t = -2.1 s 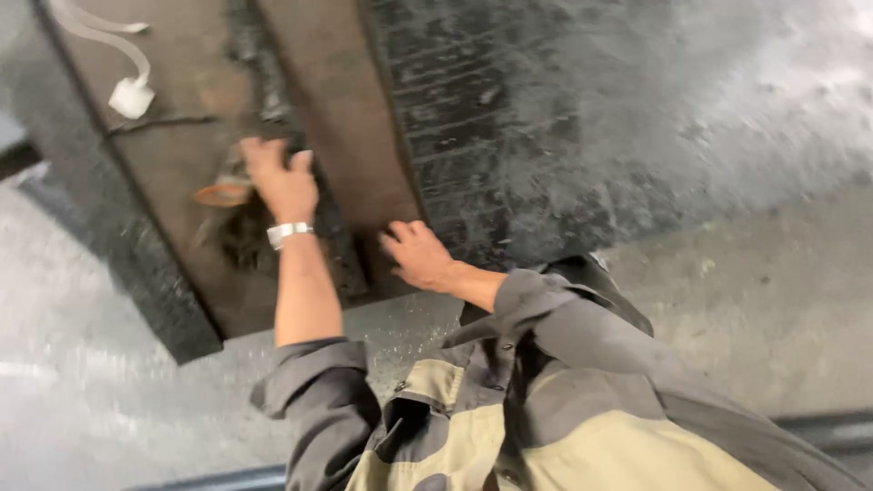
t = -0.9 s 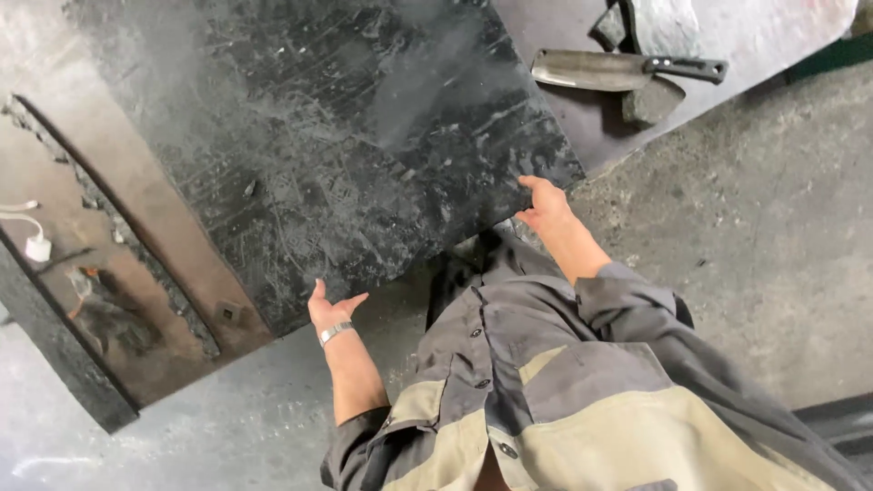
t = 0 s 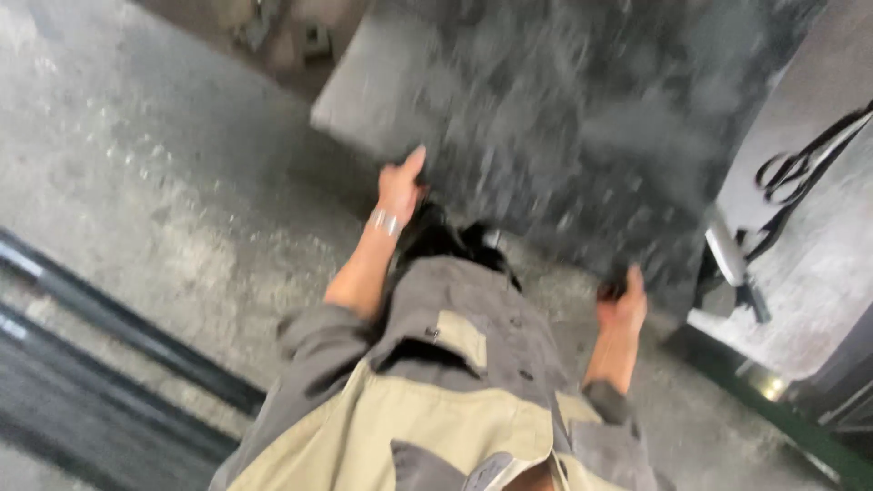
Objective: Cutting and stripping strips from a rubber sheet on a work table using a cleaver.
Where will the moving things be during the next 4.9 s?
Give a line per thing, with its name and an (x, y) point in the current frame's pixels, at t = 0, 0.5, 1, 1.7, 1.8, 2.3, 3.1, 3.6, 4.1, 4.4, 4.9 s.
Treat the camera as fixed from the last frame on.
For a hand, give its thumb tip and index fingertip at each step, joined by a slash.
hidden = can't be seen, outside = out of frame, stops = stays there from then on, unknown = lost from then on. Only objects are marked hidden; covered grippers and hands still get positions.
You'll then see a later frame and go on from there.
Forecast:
large black rubber sheet: (573, 102) (564, 126) (228, 73) (226, 21) (233, 17) (566, 67) (588, 69) (542, 99) stops
small square metal template: (315, 41) (315, 41) (315, 41) (315, 41) (315, 41) (315, 41) (315, 41) (315, 41) (323, 19) (310, 34) (316, 76)
left hand: (419, 153)/(425, 153) (411, 186)/(415, 179) (285, 285)/(313, 282) (251, 279)/(275, 274) (253, 272)/(279, 273) (415, 130)/(422, 132) (422, 133)/(428, 137) (349, 101)/(309, 94) (329, 25)/(308, 14) (326, 52)/(295, 31) (331, 91)/(305, 80)
right hand: (634, 267)/(628, 265) (610, 281)/(592, 266) (472, 153)/(460, 152) (467, 124)/(454, 126) (470, 126)/(456, 128) (604, 250)/(601, 242) (620, 249)/(596, 244) (612, 294)/(594, 294) (555, 375)/(565, 370) (562, 338)/(557, 348) (573, 320)/(569, 322)

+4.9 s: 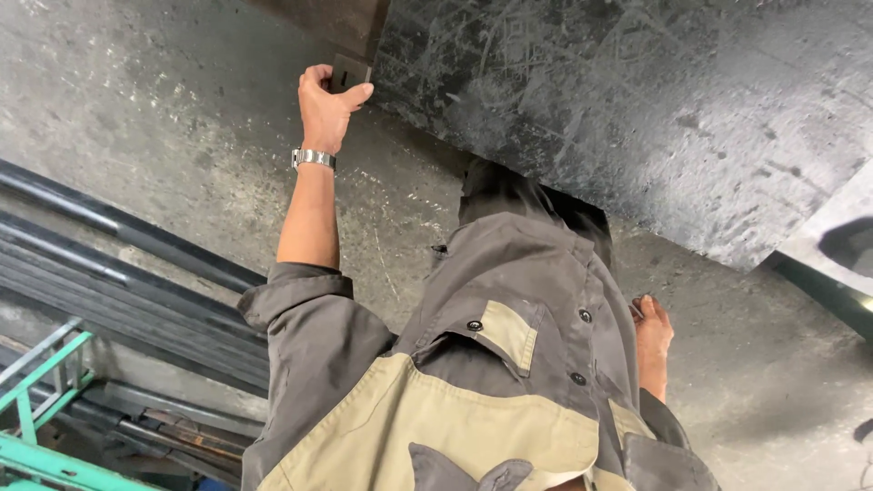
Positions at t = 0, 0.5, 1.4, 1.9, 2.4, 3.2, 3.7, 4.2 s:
large black rubber sheet: (628, 89) (628, 89) (628, 89) (628, 89) (628, 89) (785, 201) outside outside
small square metal template: (349, 75) (349, 73) (345, 81) (344, 83) (326, 48) (313, 3) stops
left hand: (369, 84)/(337, 71) (365, 83)/(337, 66) (351, 81)/(334, 67) (348, 89)/(333, 67) (319, 51)/(301, 30) (547, 64)/(549, 68) (443, 93)/(470, 104) (460, 87)/(463, 110)
right hand: (647, 298)/(642, 295) (640, 298)/(635, 297) (639, 286)/(636, 282) (639, 281)/(636, 276) (633, 292)/(631, 286) (676, 352)/(655, 326) (700, 243)/(686, 221) (697, 240)/(687, 223)

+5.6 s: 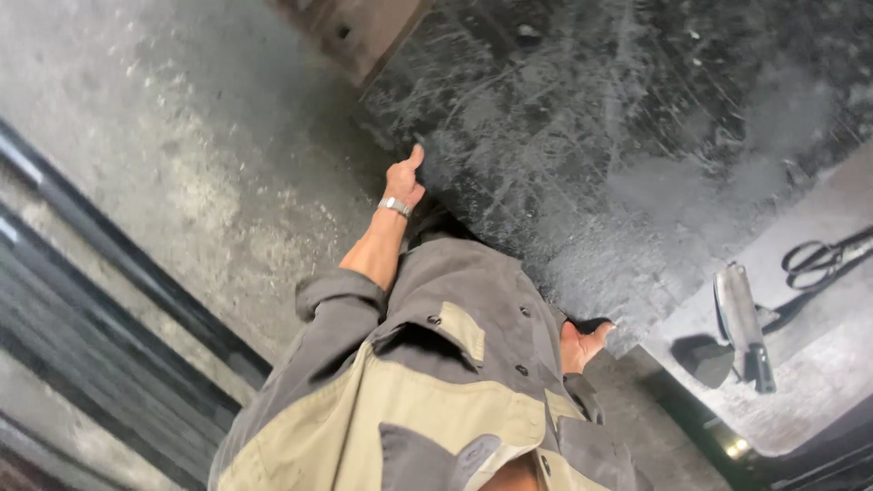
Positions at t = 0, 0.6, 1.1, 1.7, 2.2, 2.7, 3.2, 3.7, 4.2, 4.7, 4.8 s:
large black rubber sheet: (614, 130) (591, 149) (648, 127) (692, 72) (716, 88) (677, 73) (614, 85) (614, 85) (562, 8) outside outside
cleaver with black handle: (742, 325) (742, 325) (762, 324) (785, 324) (798, 342) (719, 375) (728, 347) (550, 200) (249, 74) (257, 79) (255, 80)
left hand: (419, 146)/(427, 149) (406, 150)/(415, 144) (376, 120)/(384, 122) (394, 160)/(398, 177) (401, 178)/(406, 203) (421, 159)/(425, 173) (401, 182)/(405, 190) (337, 144)/(346, 145) (349, 111)/(346, 102) (343, 107)/(345, 101) (330, 98)/(345, 101)
right hand: (571, 320)/(594, 307) (608, 308)/(602, 287) (603, 340)/(597, 331) (757, 338)/(791, 325) (741, 363)/(751, 361) (677, 371)/(669, 365) (659, 358)/(684, 359) (558, 249)/(562, 237) (346, 121)/(336, 93) (349, 113)/(357, 105) (347, 116)/(358, 109)

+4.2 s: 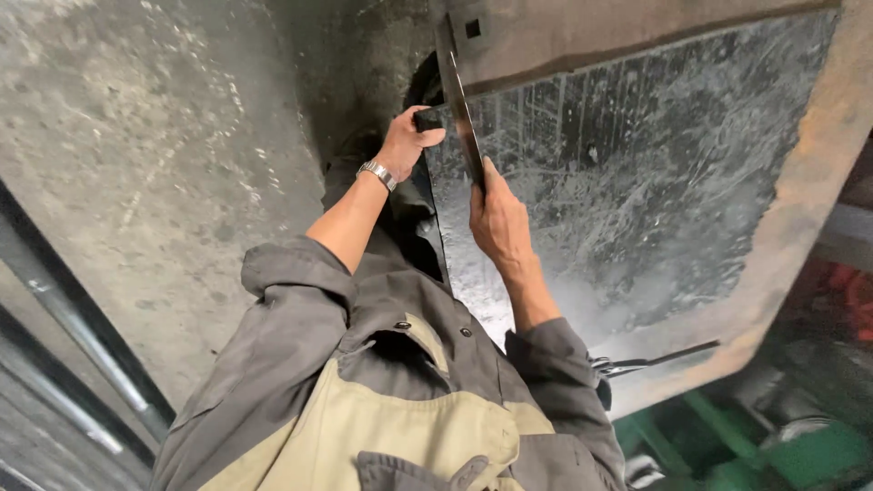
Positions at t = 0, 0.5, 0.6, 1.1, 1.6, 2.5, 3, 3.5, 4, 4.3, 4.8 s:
large black rubber sheet: (621, 184) (632, 189) (632, 184) (625, 175) (620, 173) (594, 197) stops
cleaver with black handle: (464, 116) (454, 112) (450, 110) (435, 94) (449, 130) (457, 159) (456, 161) (448, 148) (461, 186) (452, 155) (455, 173)
black rubber strip: hidden hidden hidden (422, 108) (426, 102) (427, 113) (422, 117) (417, 134) (413, 136) (410, 138) (406, 155)
left hand: (445, 133)/(440, 113) (443, 125)/(442, 114) (440, 110)/(444, 116) (427, 101)/(436, 126) (425, 99)/(432, 124) (407, 101)/(423, 132) (398, 111)/(415, 145) (427, 129)/(433, 156) (429, 135)/(434, 169) (418, 138)/(432, 163) (409, 147)/(425, 166)
right hand: (479, 188)/(488, 158) (474, 170)/(484, 168) (470, 170)/(482, 171) (456, 153)/(468, 156) (465, 175)/(477, 182) (473, 199)/(483, 200) (476, 205)/(484, 206) (466, 189)/(475, 192) (479, 222)/(489, 225) (472, 200)/(478, 201) (474, 211)/(481, 213)

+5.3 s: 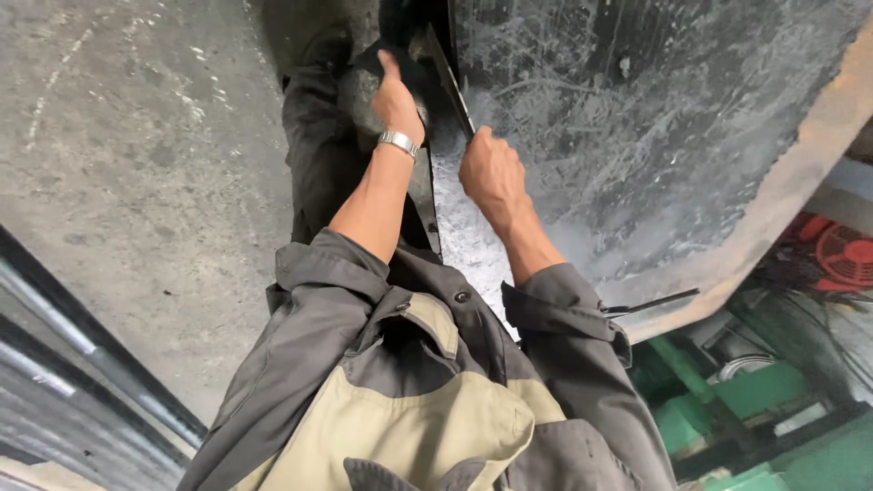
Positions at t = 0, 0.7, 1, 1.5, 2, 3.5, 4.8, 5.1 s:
cleaver with black handle: (454, 93) (465, 142) (456, 101) (453, 111) (457, 140) (472, 186) (471, 209) (461, 178)
black rubber strip: (379, 59) (393, 63) (388, 78) (376, 96) (375, 100) (392, 120) (420, 152) (411, 147)
left hand: (384, 44)/(407, 85) (415, 71)/(416, 94) (403, 77)/(414, 98) (389, 86)/(406, 109) (385, 93)/(407, 108) (406, 122)/(410, 132) (438, 154)/(441, 168) (434, 153)/(436, 178)
right hand: (475, 145)/(483, 147) (481, 195)/(489, 199) (470, 159)/(479, 160) (473, 167)/(479, 165) (483, 201)/(486, 203) (482, 229)/(490, 232) (478, 248)/(486, 248) (478, 221)/(484, 222)

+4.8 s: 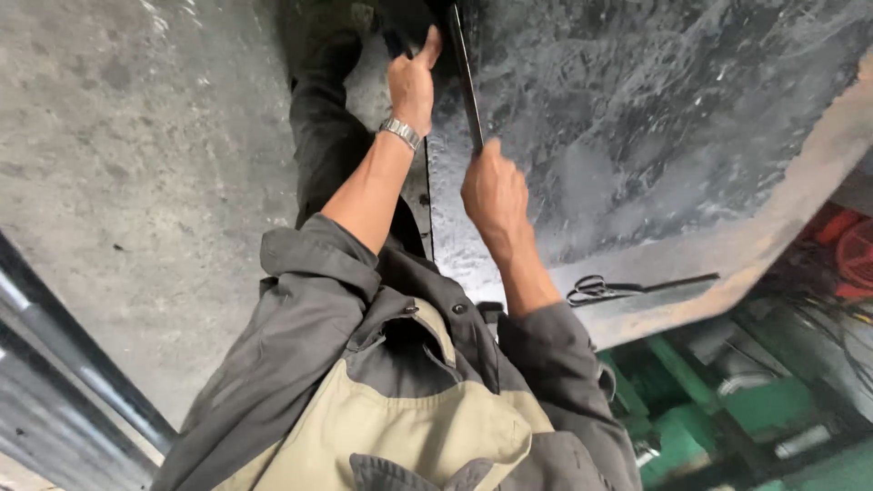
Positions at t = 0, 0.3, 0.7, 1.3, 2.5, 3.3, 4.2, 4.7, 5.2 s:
cleaver with black handle: (469, 95) (459, 55) (472, 119) (470, 125) (454, 102) (468, 181) (469, 205) (460, 168) (458, 166)
black rubber strip: (409, 27) (399, 24) (389, 33) (378, 44) (394, 78) (390, 87) (411, 111) (396, 114) (391, 120)
left hand: (432, 28)/(435, 60) (427, 31)/(429, 76) (415, 38)/(429, 69) (400, 44)/(414, 62) (420, 84)/(427, 117) (411, 91)/(421, 113) (432, 124)/(428, 153) (418, 124)/(427, 147) (411, 129)/(419, 140)
right hand: (474, 151)/(485, 154) (477, 118)/(485, 122) (481, 172)/(493, 177) (483, 178)/(491, 184) (468, 161)/(473, 161) (479, 228)/(486, 232) (473, 247)/(480, 251) (469, 221)/(476, 221) (469, 209)/(474, 213)

